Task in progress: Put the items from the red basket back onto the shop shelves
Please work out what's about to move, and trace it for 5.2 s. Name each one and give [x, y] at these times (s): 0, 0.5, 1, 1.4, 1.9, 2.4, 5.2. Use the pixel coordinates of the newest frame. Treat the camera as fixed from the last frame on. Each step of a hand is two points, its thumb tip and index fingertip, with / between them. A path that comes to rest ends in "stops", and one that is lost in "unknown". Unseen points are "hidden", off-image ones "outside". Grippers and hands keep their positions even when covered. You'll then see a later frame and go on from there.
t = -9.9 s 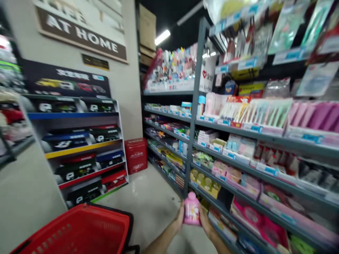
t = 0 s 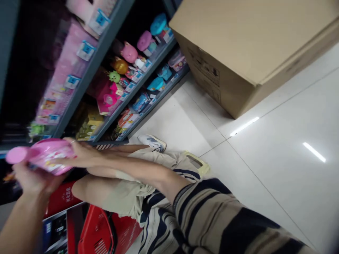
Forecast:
pink bottle-shaped toy tub: hidden [108, 124] [121, 127] [126, 125] [127, 125] [126, 122] [146, 97]

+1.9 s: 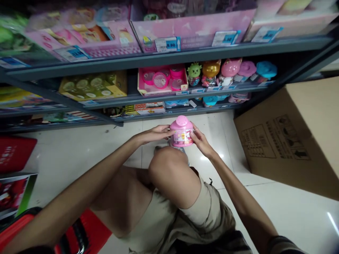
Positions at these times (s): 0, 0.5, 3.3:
pink bottle-shaped toy tub: [181, 132] [185, 129] [195, 104]
left hand: [175, 133]/[179, 128] [175, 127]/[180, 127] [159, 136]/[159, 136]
right hand: [190, 132]/[188, 121] [194, 129]/[193, 119] [202, 162]/[200, 162]

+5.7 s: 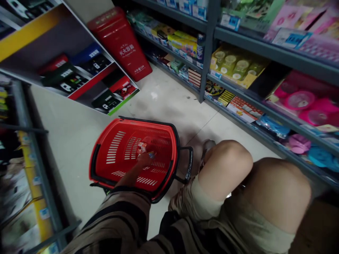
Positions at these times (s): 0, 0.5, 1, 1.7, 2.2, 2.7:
blue-lidded toy jar with yellow loop: hidden [162, 137] [246, 121] [289, 143] stops

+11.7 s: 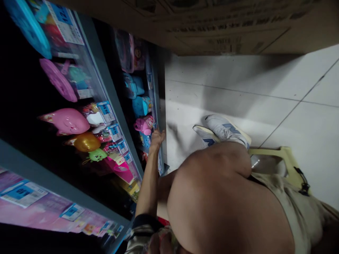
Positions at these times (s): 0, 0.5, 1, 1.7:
blue-lidded toy jar with yellow loop: hidden hidden [113, 192] [160, 122]
left hand: [164, 129]/[159, 126] [183, 139]/[183, 138] [140, 163]/[148, 152] [167, 125]/[156, 116]

